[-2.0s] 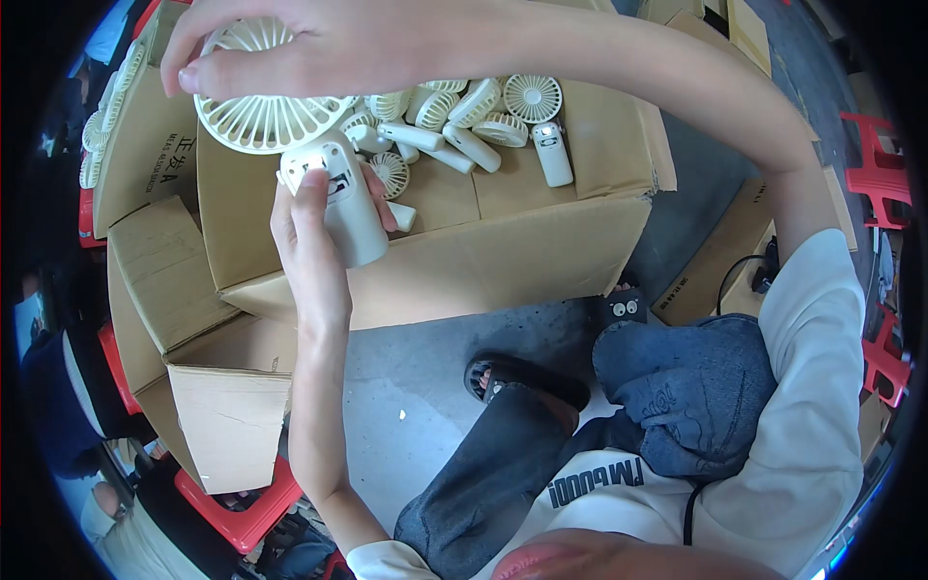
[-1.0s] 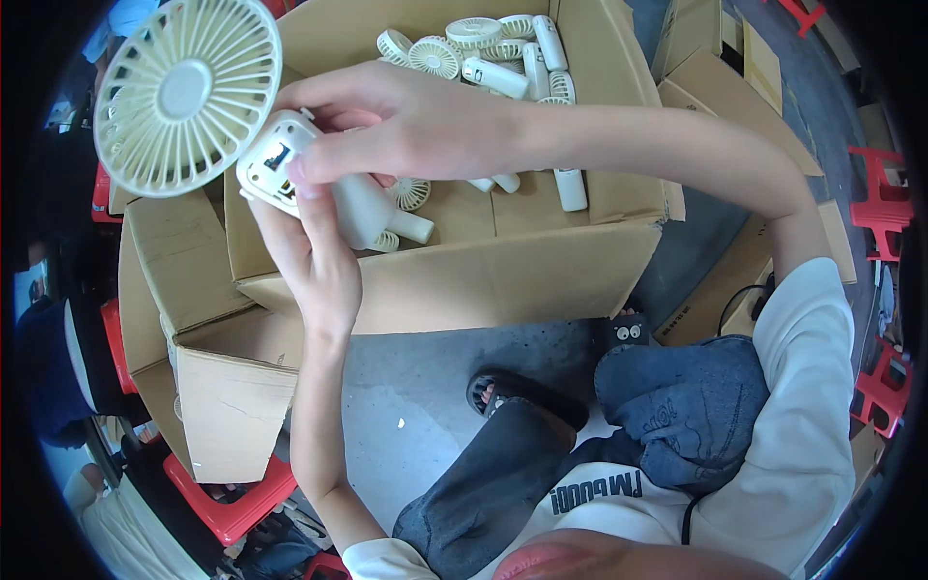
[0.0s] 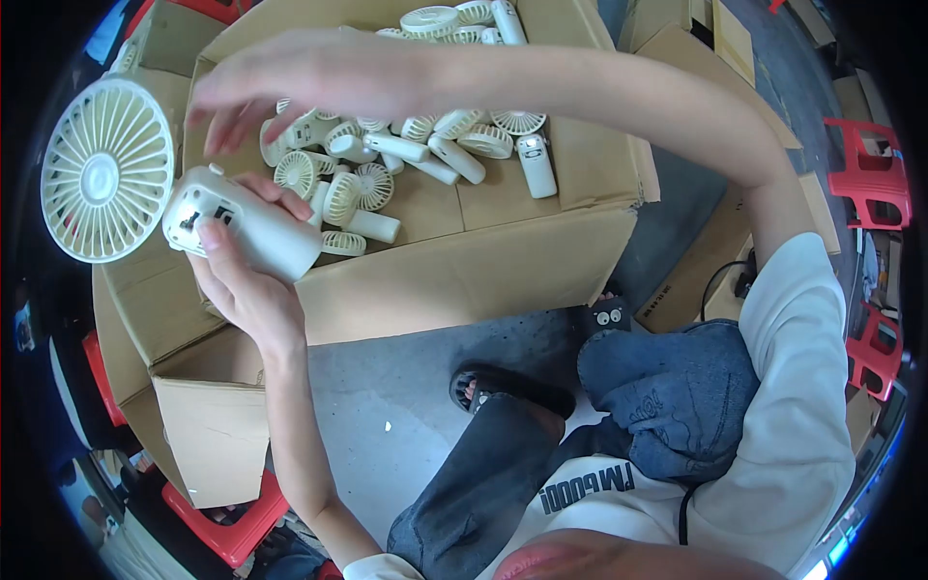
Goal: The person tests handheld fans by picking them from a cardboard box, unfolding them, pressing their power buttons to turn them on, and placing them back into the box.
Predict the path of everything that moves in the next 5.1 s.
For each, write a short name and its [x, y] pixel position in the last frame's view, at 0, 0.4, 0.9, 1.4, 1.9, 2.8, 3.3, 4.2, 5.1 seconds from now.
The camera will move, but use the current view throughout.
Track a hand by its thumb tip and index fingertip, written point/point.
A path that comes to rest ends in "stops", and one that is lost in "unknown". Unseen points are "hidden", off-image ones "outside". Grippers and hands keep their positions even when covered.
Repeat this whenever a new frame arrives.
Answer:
white handheld folding fan: [177, 206] [228, 179] [248, 169] [255, 167] [266, 170] [272, 163] [273, 163] [178, 233] [174, 223]
white handheld folding fan: [360, 215] [360, 215] [360, 215] [360, 215] [360, 215] [360, 215] [360, 215] [353, 222] [312, 206]
left hand: [206, 220]/[227, 167] [247, 193]/[262, 163] [270, 185]/[276, 160] [286, 178]/[284, 154] [268, 173]/[288, 162] [287, 177]/[288, 161] [293, 176]/[287, 158] [190, 235]/[197, 209] [216, 271]/[209, 196]
right hand: [203, 111]/[205, 140] [348, 70]/[361, 76] [368, 92]/[375, 91] [362, 105]/[377, 96] [367, 116]/[366, 116] [351, 185]/[303, 180] [358, 186]/[304, 181] [349, 210]/[331, 200] [364, 135]/[309, 53]

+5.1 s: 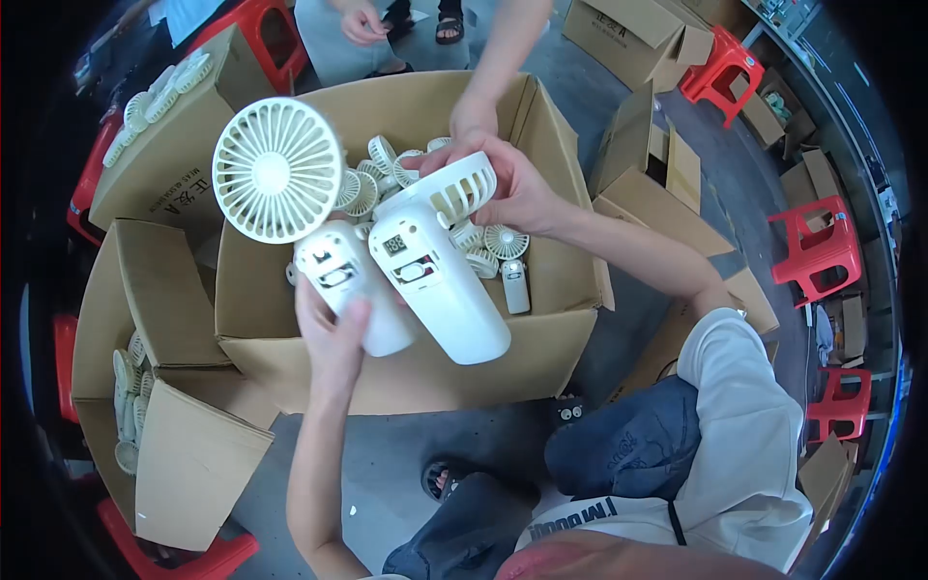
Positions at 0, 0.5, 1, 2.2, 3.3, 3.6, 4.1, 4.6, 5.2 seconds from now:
white handheld folding fan: [310, 232] [293, 264] [245, 235] [209, 177] [212, 196] [214, 201] [214, 194] [228, 184] [346, 58]
white handheld folding fan: [435, 258] [432, 271] [417, 261] [419, 325] [421, 329] [421, 328] [420, 328] [421, 325] [395, 239]
left hand: [353, 277]/[333, 228] [403, 297]/[317, 230] [282, 247]/[283, 205] [236, 175]/[223, 165] [231, 193]/[219, 190] [230, 191]/[220, 190] [231, 194]/[219, 191] [235, 173]/[233, 164] [361, 255]/[390, 220]
right hand: [470, 227]/[445, 167] [437, 240]/[422, 189] [439, 236]/[425, 194] [453, 292]/[423, 275] [455, 298]/[425, 281] [454, 295]/[425, 280] [451, 298]/[420, 281] [454, 293]/[427, 279] [436, 220]/[429, 178]

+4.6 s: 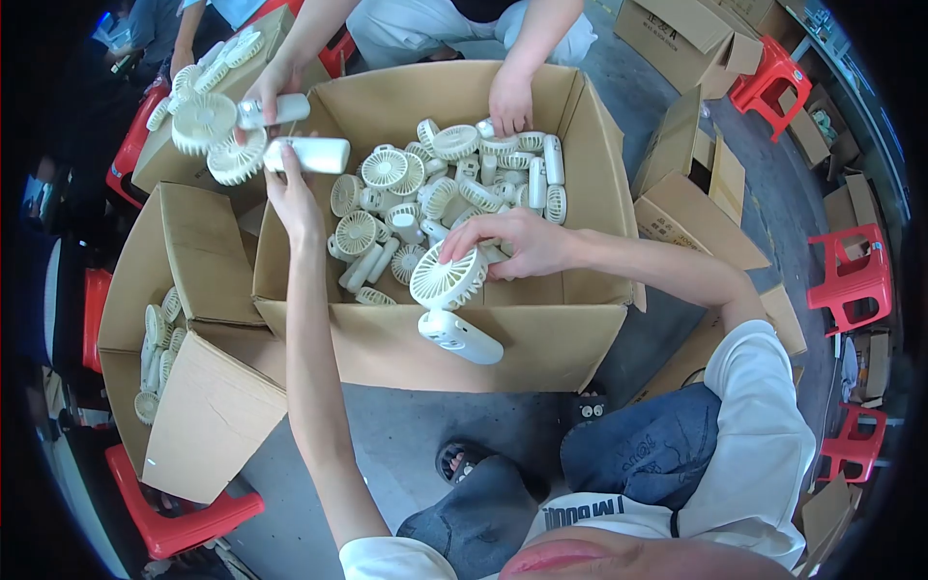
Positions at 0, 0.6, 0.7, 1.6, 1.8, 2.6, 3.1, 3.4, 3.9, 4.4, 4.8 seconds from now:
white handheld folding fan: [276, 155] [392, 46] [392, 46] hidden hidden hidden hidden hidden hidden hidden hidden
white handheld folding fan: [451, 304] [434, 218] [431, 217] [461, 232] [463, 231] [460, 209] [460, 217] [457, 214] [456, 215] [458, 217] [464, 220]
left hand: [283, 147]/[281, 138] [397, 227]/[429, 199] [413, 224]/[436, 204] [480, 245]/[464, 214] [485, 247]/[475, 220] [476, 255]/[479, 238] [478, 255]/[485, 240] [470, 247]/[472, 231] [470, 248]/[477, 234] [471, 249]/[483, 238] [474, 253]/[483, 238]
right hand: [486, 276]/[460, 259] [473, 203]/[468, 163] [469, 205]/[463, 164] [495, 151]/[440, 233] [496, 150]/[432, 214] [481, 172]/[433, 142] [473, 210]/[428, 196] [467, 205]/[414, 239] [470, 177]/[404, 231] [468, 175]/[399, 220] [474, 180]/[405, 224]

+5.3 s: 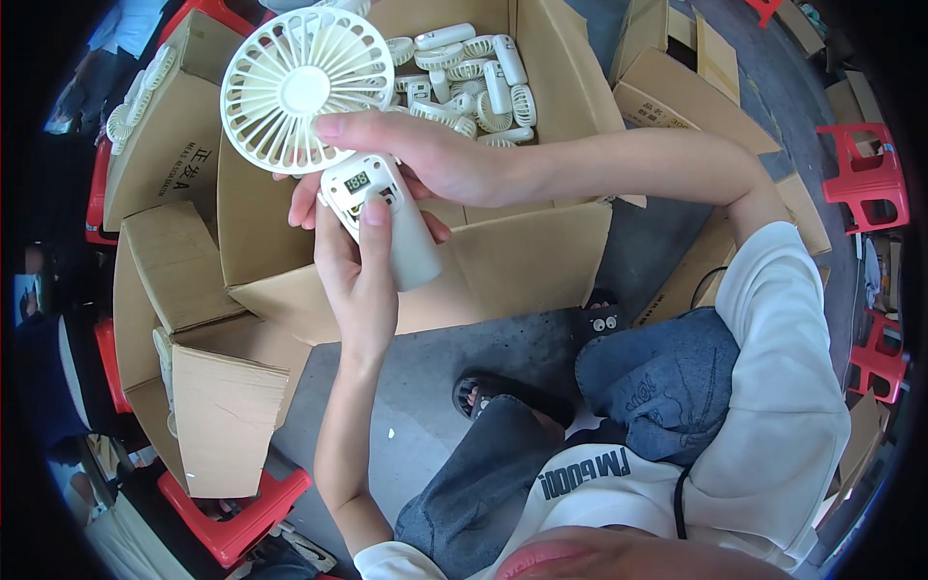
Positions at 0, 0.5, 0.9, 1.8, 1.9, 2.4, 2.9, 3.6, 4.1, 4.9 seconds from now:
white handheld folding fan: [342, 162] [341, 161] [341, 162] [331, 182] [335, 186] [308, 186] [300, 189] [340, 190] [345, 212] [327, 208]
left hand: [368, 196]/[380, 173] [360, 195]/[374, 178] [360, 199]/[374, 181] [359, 211]/[356, 190] [360, 213]/[356, 195] [334, 207]/[345, 189] [322, 214]/[331, 195] [367, 219]/[363, 203] [375, 234]/[354, 221] [359, 230]/[341, 213]
right hand: [319, 124]/[314, 210] [315, 144]/[314, 212] [313, 151]/[322, 225] [323, 142]/[266, 46] [309, 102]/[263, 22] [388, 418]/[268, 373] [409, 235]/[326, 158] [384, 192]/[280, 126] [323, 195]/[228, 128] [271, 211]/[180, 138]

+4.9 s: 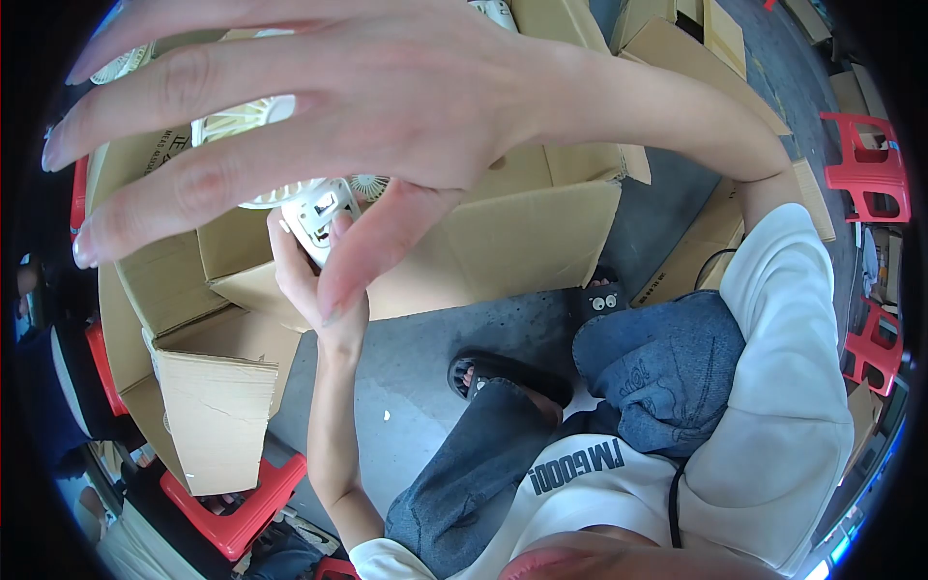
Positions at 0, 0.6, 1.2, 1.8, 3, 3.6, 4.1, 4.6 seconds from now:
white handheld folding fan: [304, 191] [313, 193] [239, 131] [379, 181] [436, 190] hidden hidden hidden
white handheld folding fan: [386, 124] [386, 124] [386, 124] [386, 124] [376, 120] [309, 176] [320, 195] [311, 214]
left hand: [342, 215]/[322, 195] [345, 209]/[315, 186] [268, 138]/[270, 117] [337, 205]/[329, 232] [300, 170]/[307, 178] [258, 202]/[307, 166] [246, 231]/[307, 180] [248, 210]/[306, 151]
right hand: [220, 213]/[102, 141] [215, 204]/[92, 96] [302, 164]/[273, 116] [412, 199]/[387, 173] [389, 148]/[402, 131] [331, 229]/[324, 191] [349, 254]/[336, 213] [358, 280]/[333, 237]

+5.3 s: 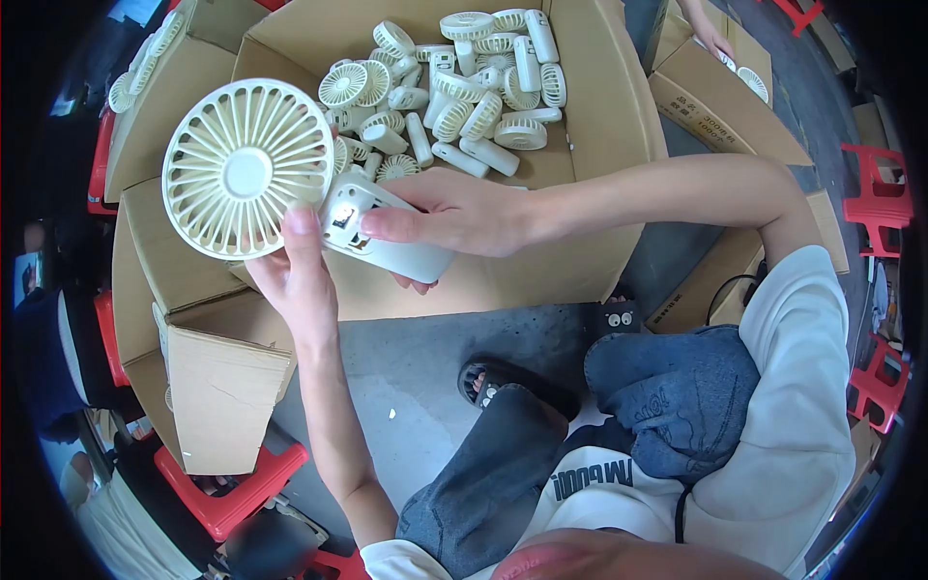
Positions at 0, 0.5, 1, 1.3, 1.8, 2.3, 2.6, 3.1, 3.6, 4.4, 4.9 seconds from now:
white handheld folding fan: [319, 206] [324, 233] [338, 231] [344, 163] [334, 193] [343, 219] [344, 228] [352, 217] [352, 211] [336, 213] [339, 209]
left hand: [276, 200]/[264, 147] [353, 412]/[173, 310] [362, 434]/[185, 302] [322, 387]/[161, 232] [276, 350]/[151, 235] [322, 436]/[141, 317] [276, 364]/[150, 233] [248, 336]/[156, 191] [262, 309]/[170, 177] [259, 428]/[137, 242] [271, 463]/[131, 338]
right hand: [361, 230]/[370, 249] [396, 263]/[381, 216] [404, 273]/[393, 230] [383, 222]/[397, 221] [398, 246]/[389, 207] [405, 257]/[398, 222] [405, 259]/[389, 235] [398, 223]/[399, 247] [396, 215]/[407, 246] [405, 255]/[393, 220] [407, 245]/[392, 199]

